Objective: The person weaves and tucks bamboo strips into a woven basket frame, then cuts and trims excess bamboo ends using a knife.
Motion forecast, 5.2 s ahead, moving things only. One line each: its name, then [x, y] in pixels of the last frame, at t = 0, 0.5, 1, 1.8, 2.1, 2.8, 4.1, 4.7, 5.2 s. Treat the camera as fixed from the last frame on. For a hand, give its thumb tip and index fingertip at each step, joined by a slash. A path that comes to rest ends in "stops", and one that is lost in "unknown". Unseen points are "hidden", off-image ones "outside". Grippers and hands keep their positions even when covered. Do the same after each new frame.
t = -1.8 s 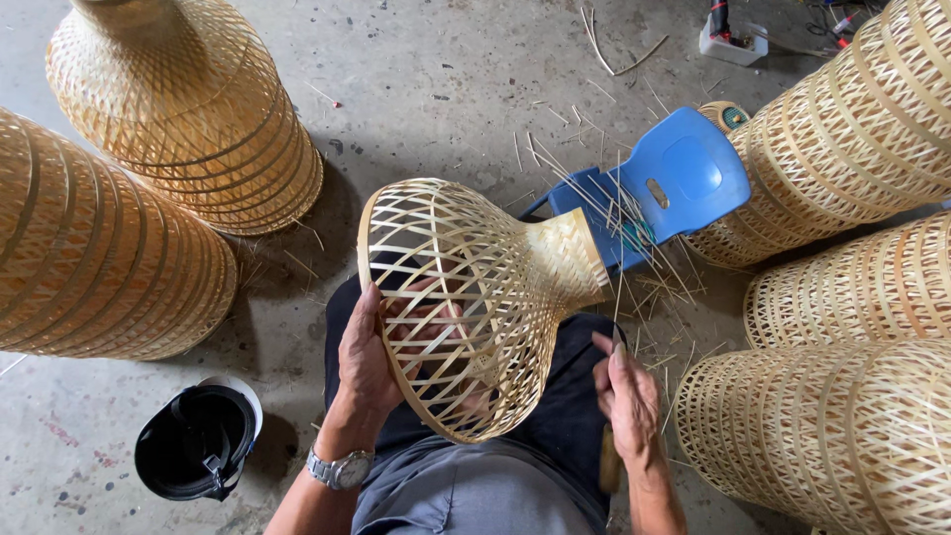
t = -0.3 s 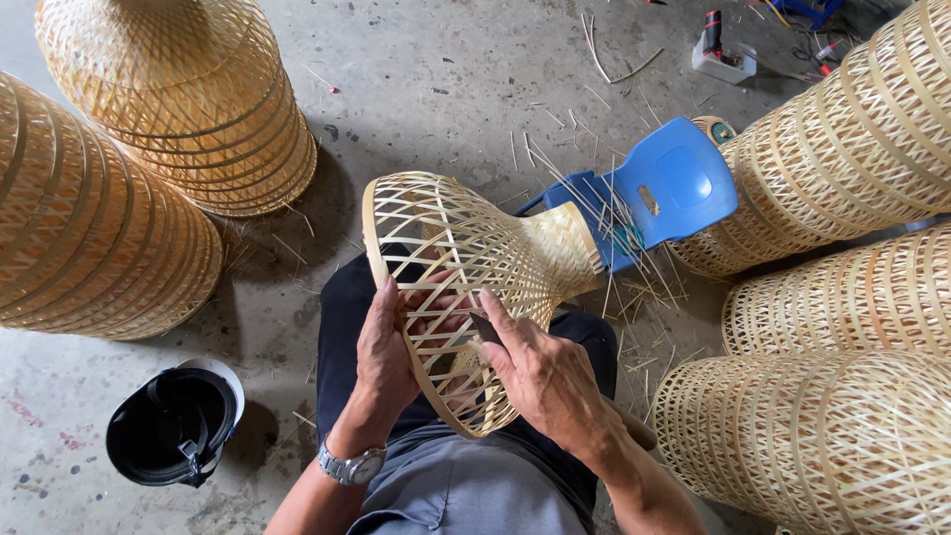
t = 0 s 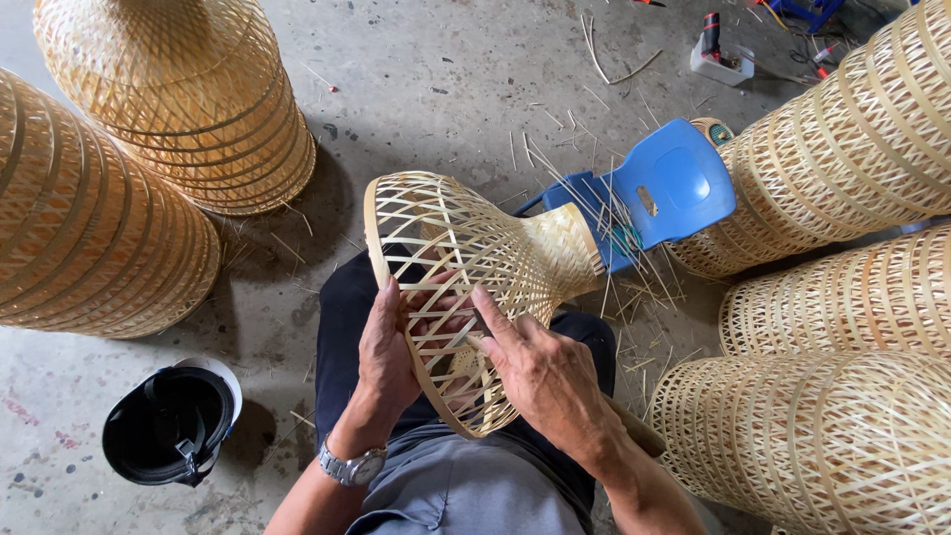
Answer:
bell-shaped woven bamboo basket: [475, 282] [476, 279] [474, 274] [476, 274] [476, 274] [488, 272] [451, 278] stops
knife with wooden handle: [572, 383] [563, 374] [602, 341] [580, 357] [567, 357] [530, 360] [554, 377] stops
left hand: [387, 280]/[450, 273] [406, 283]/[451, 277] [400, 287]/[452, 283] [390, 290]/[456, 286] [389, 293]/[453, 287] [378, 296]/[463, 284] [309, 313]/[411, 274] [305, 324]/[406, 274] [320, 335]/[412, 281]
right hand: [479, 349]/[485, 286] [488, 346]/[478, 299] [515, 315]/[473, 292] [475, 352]/[469, 275] [470, 351]/[450, 293] [436, 355]/[408, 309] [472, 352]/[493, 276] [491, 334]/[489, 280] [481, 346]/[486, 273]

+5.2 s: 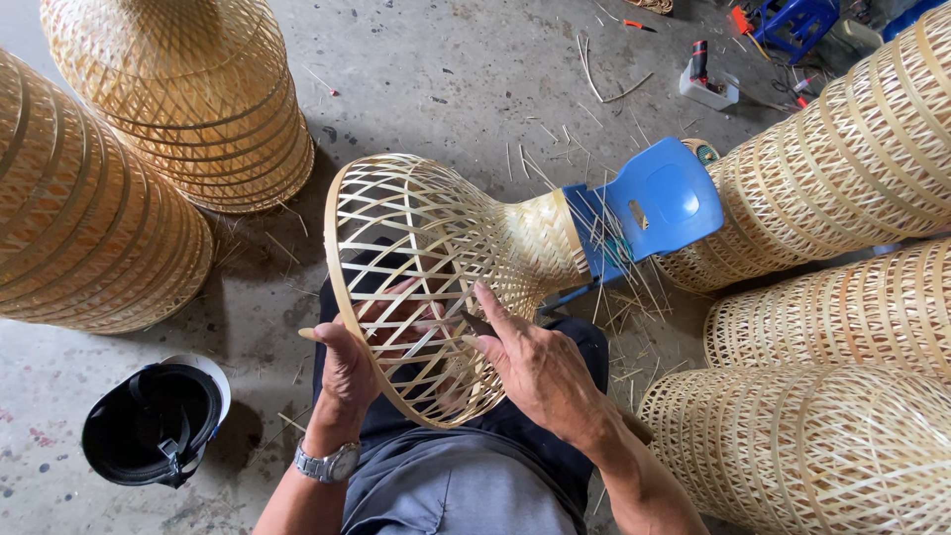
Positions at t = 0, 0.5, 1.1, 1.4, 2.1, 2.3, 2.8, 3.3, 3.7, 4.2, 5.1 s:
bell-shaped woven bamboo basket: [449, 276] [443, 282] [440, 268] [437, 268] [442, 276] [449, 278] [440, 276] [435, 272] [446, 288] [436, 287] [411, 255]
knife with wooden handle: [556, 376] [573, 371] [547, 375] [545, 371] [562, 353] [559, 356] [549, 371] [555, 370] [562, 366] [604, 346] [545, 349]
left hand: [321, 334]/[411, 283] [318, 330]/[405, 276] [308, 351]/[398, 283] [312, 354]/[401, 286] [315, 348]/[405, 287] [321, 345]/[408, 283] [305, 345]/[392, 279] [322, 356]/[401, 282] [315, 336]/[396, 279] [285, 330]/[380, 274] [299, 365]/[385, 278]
right hand: [479, 350]/[486, 277] [502, 324]/[497, 283] [474, 352]/[484, 273] [477, 350]/[486, 274] [484, 337]/[470, 293] [490, 335]/[477, 296] [494, 338]/[508, 280] [488, 331]/[483, 283] [505, 325]/[505, 285] [570, 288]/[582, 255] [486, 311]/[483, 267]

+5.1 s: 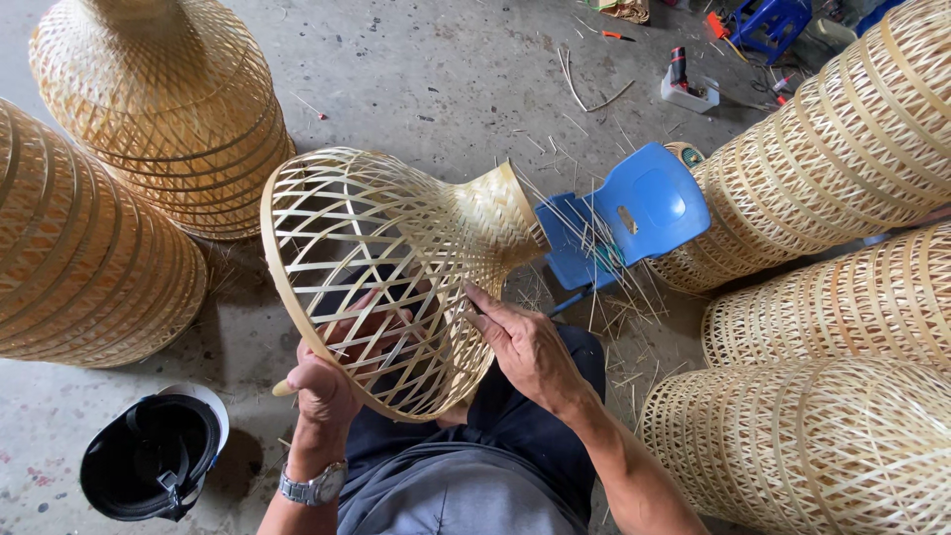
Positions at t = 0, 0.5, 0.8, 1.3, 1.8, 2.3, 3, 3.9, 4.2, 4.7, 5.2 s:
bell-shaped woven bamboo basket: [398, 270] [420, 298] [435, 286] [477, 248] [483, 248] [499, 234] [526, 234] [523, 241] [519, 246] [518, 245] [507, 234]
knife with wooden handle: [535, 357] [587, 315] [617, 291] [623, 288] [633, 296] [659, 312] [680, 356] [676, 378] [677, 361] [665, 351] [617, 346]
left hand: [290, 385]/[375, 295] [285, 339]/[370, 282] [275, 323]/[374, 280] [372, 282]/[397, 269] [406, 295]/[404, 283] [405, 298]/[405, 278] [411, 308]/[355, 267] [440, 326]/[431, 321] [392, 311]/[367, 294] [395, 314]/[406, 288] [397, 316]/[394, 288]
right hand: [476, 322]/[470, 279] [546, 263]/[530, 233] [565, 256]/[566, 245] [574, 254]/[588, 262] [591, 272]/[610, 288] [618, 290]/[629, 295] [641, 321]/[666, 325] [632, 332]/[653, 334] [635, 329]/[656, 328] [632, 316]/[647, 339] [608, 310]/[608, 315]

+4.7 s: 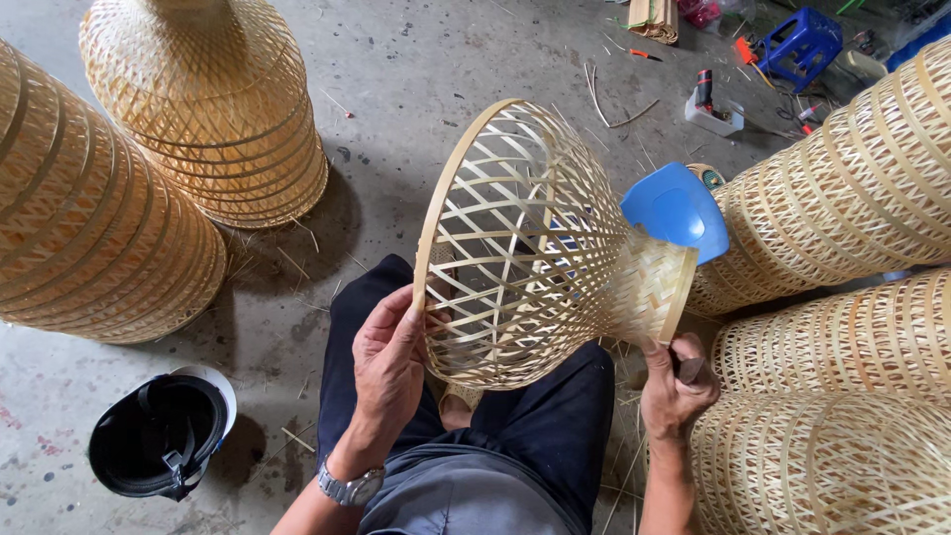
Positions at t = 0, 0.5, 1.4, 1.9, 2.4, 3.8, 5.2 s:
bell-shaped woven bamboo basket: [538, 253] [528, 240] [519, 247] [513, 265] [519, 274] [509, 275] [513, 287]
knife with wooden handle: [678, 369] [629, 360] [623, 354] [625, 362] [629, 369] [617, 368] [619, 373]
left hand: [414, 311]/[425, 287] [416, 313]/[414, 285] [423, 284]/[423, 261] [397, 268]/[413, 259] [421, 281]/[418, 261] [455, 301]/[404, 245] [412, 293]/[436, 281]
right hand: [646, 331]/[660, 355] [623, 324]/[621, 329] [611, 320]/[609, 319] [605, 316]/[603, 328] [609, 319]/[606, 322] [594, 324]/[594, 337] [607, 327]/[603, 324]

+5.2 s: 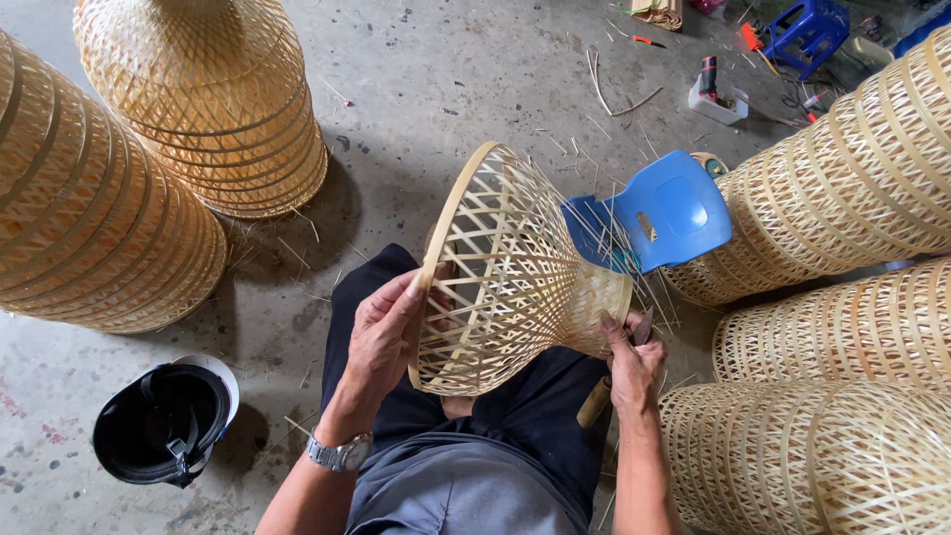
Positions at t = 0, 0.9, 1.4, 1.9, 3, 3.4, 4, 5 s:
bell-shaped woven bamboo basket: [513, 279] [512, 259] [513, 260] [503, 263] [518, 245] [509, 257] [514, 258] [517, 245]
knife with wooden handle: [618, 366] [566, 367] [559, 376] [591, 369] [646, 329] [636, 336] [632, 341] [580, 329]
left hand: [411, 285]/[435, 272] [447, 307]/[449, 276] [458, 313]/[462, 282] [443, 298]/[447, 271] [430, 286]/[421, 261] [402, 251]/[396, 251] [399, 293]/[416, 274] [437, 302]/[441, 300]
right hand: [607, 320]/[603, 317] [496, 338]/[507, 285] [484, 335]/[476, 285] [558, 297]/[556, 264] [630, 275]/[626, 277] [617, 281]/[614, 285] [627, 288]/[623, 291] [472, 319]/[470, 246]

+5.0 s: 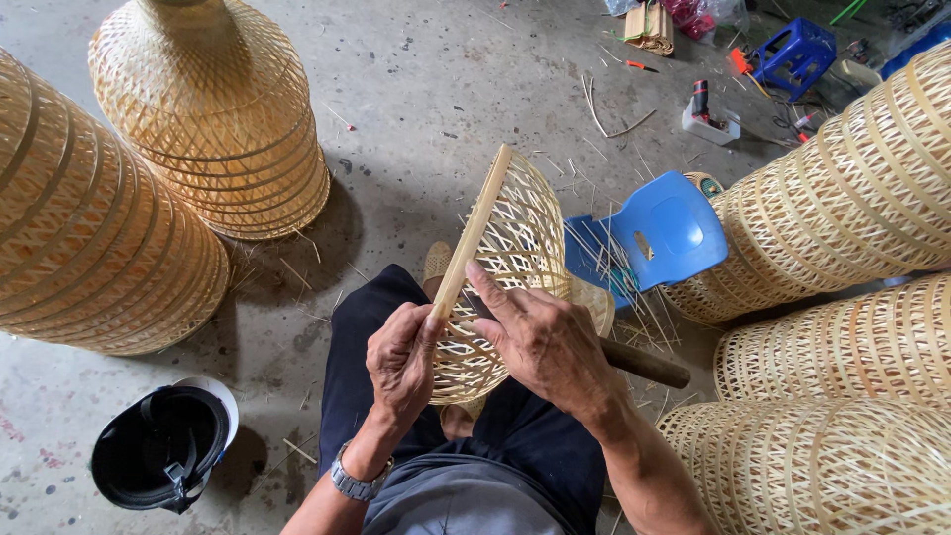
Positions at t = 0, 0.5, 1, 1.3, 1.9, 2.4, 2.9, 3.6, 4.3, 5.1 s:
bell-shaped woven bamboo basket: [517, 260] [520, 261] [488, 268] [487, 265] [483, 264] [460, 269] [457, 262] [455, 261] [454, 256] [491, 263]
knife with wooden handle: [580, 342] [568, 352] [593, 367] [565, 367] [508, 398] [635, 343] [546, 374] [533, 370] [587, 347] [633, 330]
left hand: [440, 315]/[444, 313] [441, 317]/[445, 316] [396, 303]/[408, 306] [388, 300]/[401, 302] [389, 302]/[402, 299] [339, 296]/[355, 286] [344, 289]/[357, 281] [344, 291]/[357, 282] [337, 273]/[353, 266] [378, 274]/[392, 251]
right hand: [474, 333]/[472, 261] [478, 322]/[467, 279] [507, 323]/[515, 265] [477, 342]/[488, 273] [425, 385]/[406, 345] [612, 284]/[625, 311] [490, 339]/[496, 285] [466, 323]/[463, 279] [559, 300]/[576, 321] [592, 304]/[598, 313]

